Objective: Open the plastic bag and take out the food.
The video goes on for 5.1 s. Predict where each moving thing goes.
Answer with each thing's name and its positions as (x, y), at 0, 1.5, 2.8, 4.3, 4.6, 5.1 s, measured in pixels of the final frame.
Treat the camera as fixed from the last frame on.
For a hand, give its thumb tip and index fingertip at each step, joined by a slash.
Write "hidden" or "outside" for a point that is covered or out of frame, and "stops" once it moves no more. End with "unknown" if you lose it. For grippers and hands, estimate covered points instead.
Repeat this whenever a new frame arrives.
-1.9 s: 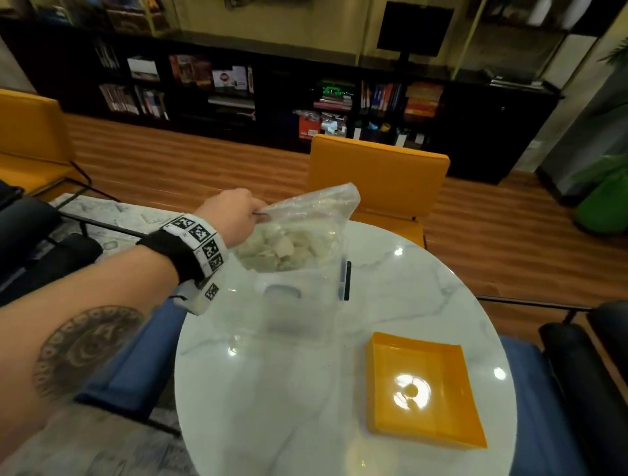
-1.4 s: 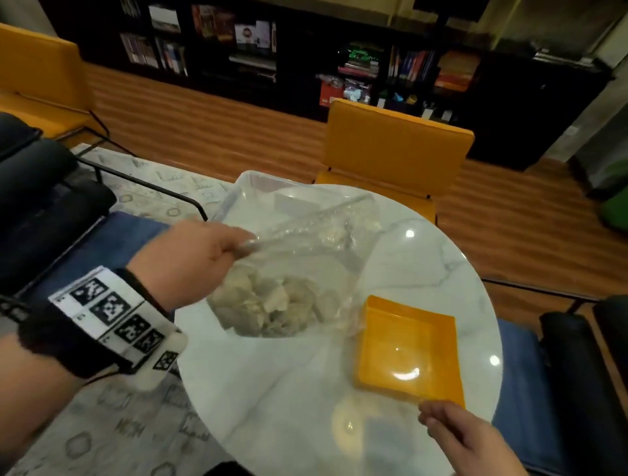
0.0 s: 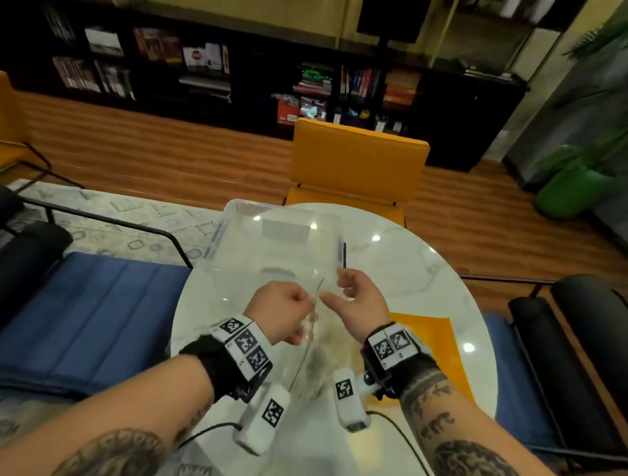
clear plastic bag of dumplings: (319, 353) (327, 358) (316, 340) (295, 362) (295, 371) (292, 347)
left hand: (312, 300)/(313, 310) (322, 286)/(319, 297) (298, 330)/(300, 336) (282, 322)/(276, 335) (287, 364)/(292, 336) (258, 315)/(256, 313)
right hand: (320, 294)/(334, 276) (324, 307)/(329, 320) (332, 331)/(334, 335) (314, 364)/(319, 364) (312, 354)/(311, 362) (310, 333)/(316, 351)

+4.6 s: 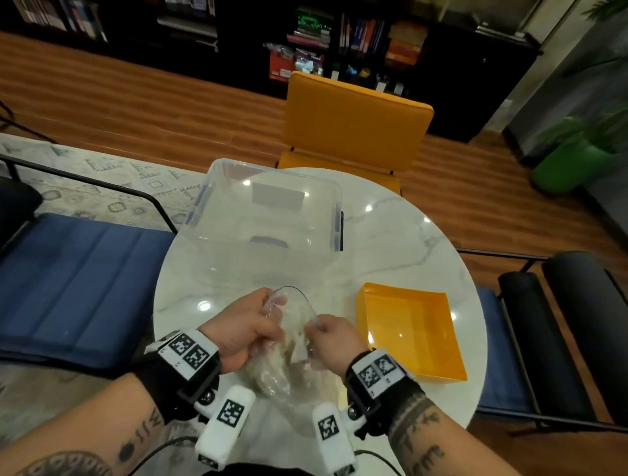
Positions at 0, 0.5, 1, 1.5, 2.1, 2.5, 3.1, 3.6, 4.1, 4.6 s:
clear plastic bag of dumplings: (289, 351) (286, 326) (294, 329) (303, 328) (359, 336) stops
yellow square tray: (410, 330) (410, 330) (410, 330) (410, 330) (427, 330) (413, 333) stops
left hand: (279, 341)/(284, 311) (248, 288)/(246, 286) (257, 304)/(258, 331) (273, 334)/(291, 300) (330, 337)/(340, 316) (319, 339)/(319, 297) (319, 324)/(321, 320) (332, 351)/(325, 314) (328, 304)/(313, 324) (310, 277)/(316, 304)
right hand: (305, 329)/(304, 337) (304, 308)/(310, 326) (310, 310)/(329, 291) (323, 367)/(320, 327) (394, 364)/(392, 340) (385, 374)/(377, 372) (386, 375)/(376, 373) (386, 376)/(377, 376) (388, 378)/(379, 377) (383, 380)/(377, 361)

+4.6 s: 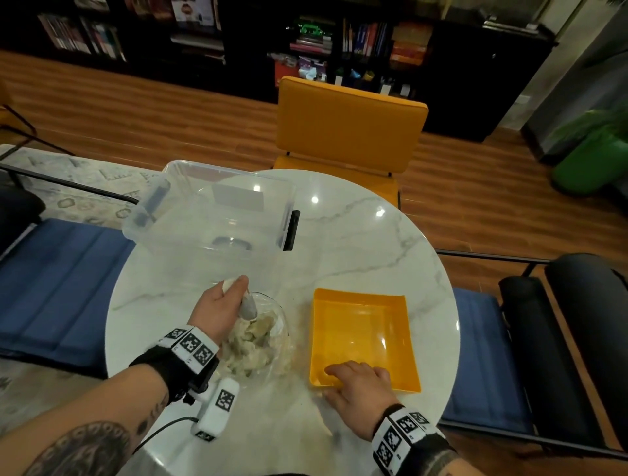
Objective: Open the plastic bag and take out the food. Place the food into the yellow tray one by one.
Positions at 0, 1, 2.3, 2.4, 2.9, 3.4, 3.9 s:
pale dumpling: hidden (304, 300) (336, 306) (338, 307) (325, 303) (323, 302) hidden
left hand: (244, 275)/(249, 303) (287, 235)/(285, 261) (327, 300)/(325, 302) (318, 302)/(316, 304) (317, 317)/(314, 308) (318, 317)/(314, 305) (319, 264)/(319, 285)
right hand: (325, 385)/(326, 366) (301, 300)/(297, 292) (336, 313)/(344, 319) (338, 313)/(342, 317) (321, 306)/(328, 314) (325, 306)/(331, 306) (314, 304)/(322, 303)

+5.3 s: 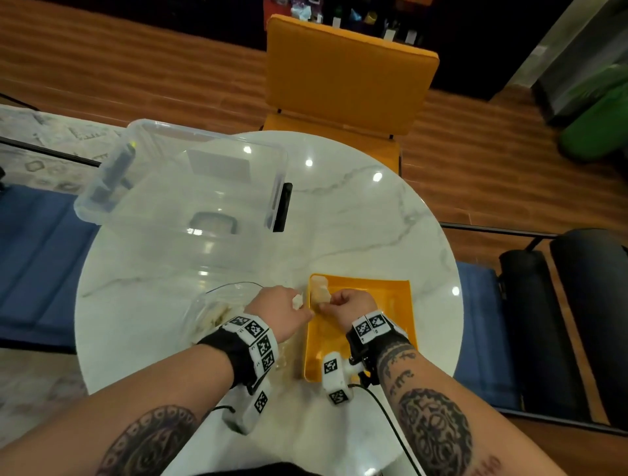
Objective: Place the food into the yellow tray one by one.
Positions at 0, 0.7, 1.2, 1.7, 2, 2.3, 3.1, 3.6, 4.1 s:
pale dumpling: hidden hidden (322, 292) (333, 280) (338, 293) (321, 301) (320, 294) stops
left hand: (313, 309)/(301, 313) (316, 306)/(299, 298) (344, 309)/(329, 301) (330, 288)/(327, 292) (304, 289)/(301, 292) (311, 309)/(306, 305) (311, 316)/(305, 313) (304, 285)/(305, 296) (319, 261)/(337, 265)
right hand: (319, 305)/(328, 307) (321, 295)/(332, 297) (335, 283)/(341, 290) (331, 289)/(337, 288) (338, 298)/(341, 297) (322, 307)/(328, 308) (323, 299)/(327, 299) (333, 286)/(331, 293) (322, 286)/(324, 295)

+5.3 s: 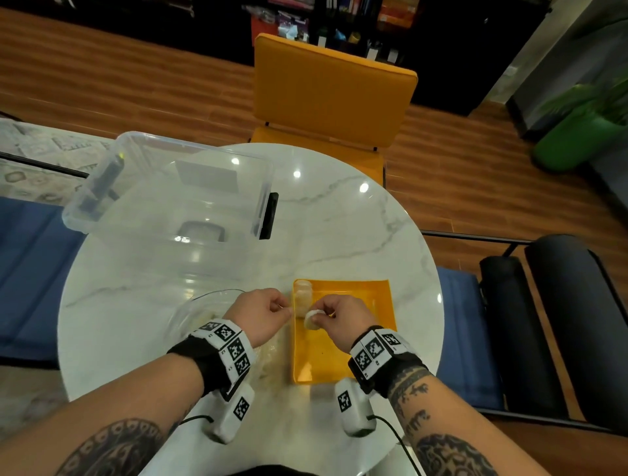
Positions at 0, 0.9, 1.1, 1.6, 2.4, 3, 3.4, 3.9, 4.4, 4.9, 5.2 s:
pale dumpling: (314, 318) (305, 313) (304, 312) hidden hidden (305, 308) stops
pale dumpling: hidden hidden hidden (286, 298) (314, 312) (303, 320) (303, 319) (305, 328) stops
handful of pale dumplings: hidden hidden hidden hidden hidden hidden hidden hidden hidden (217, 312) (230, 305)
left hand: (292, 308)/(289, 305) (300, 327)/(292, 318) (299, 327)/(292, 320) (268, 244)/(298, 257) (302, 298)/(298, 294) (297, 331)/(293, 322) (297, 324)/(292, 319) (227, 339)/(227, 312) (248, 338)/(249, 318) (222, 302)/(223, 313) (235, 289)/(240, 294)
right hand: (310, 313)/(310, 316) (305, 314)/(317, 322) (304, 312)/(317, 324) (278, 313)/(288, 316) (316, 316)/(323, 318) (302, 323)/(311, 319) (305, 321)/(319, 319) (302, 379)/(308, 378) (304, 379)/(311, 385) (304, 381)/(311, 385) (302, 378)/(310, 378)

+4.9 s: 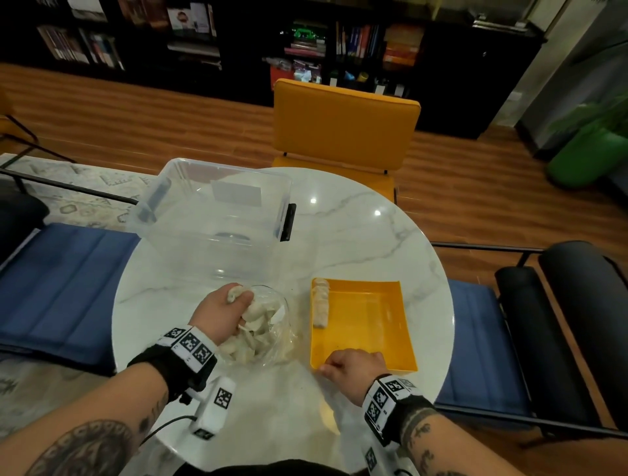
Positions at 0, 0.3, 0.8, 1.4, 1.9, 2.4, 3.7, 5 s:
pale dumpling: hidden hidden (300, 298) (336, 284) (342, 278) (337, 284) (319, 315) (321, 321)
handful of pale dumplings: (245, 299) (256, 292) (282, 271) (304, 279) (313, 277) (312, 277) (301, 305) (310, 285)
left hand: (249, 291)/(250, 301) (260, 278)/(265, 283) (285, 257)/(292, 266) (306, 260)/(316, 263) (329, 264)/(332, 272) (335, 281)/(328, 271) (316, 314)/(303, 316) (316, 275)/(324, 273)
right hand: (320, 365)/(327, 372) (318, 361)/(326, 365) (287, 305)/(287, 303) (323, 282)/(328, 290) (329, 274)/(331, 283) (336, 277)/(330, 278) (319, 325)/(325, 322) (325, 284)/(328, 283)

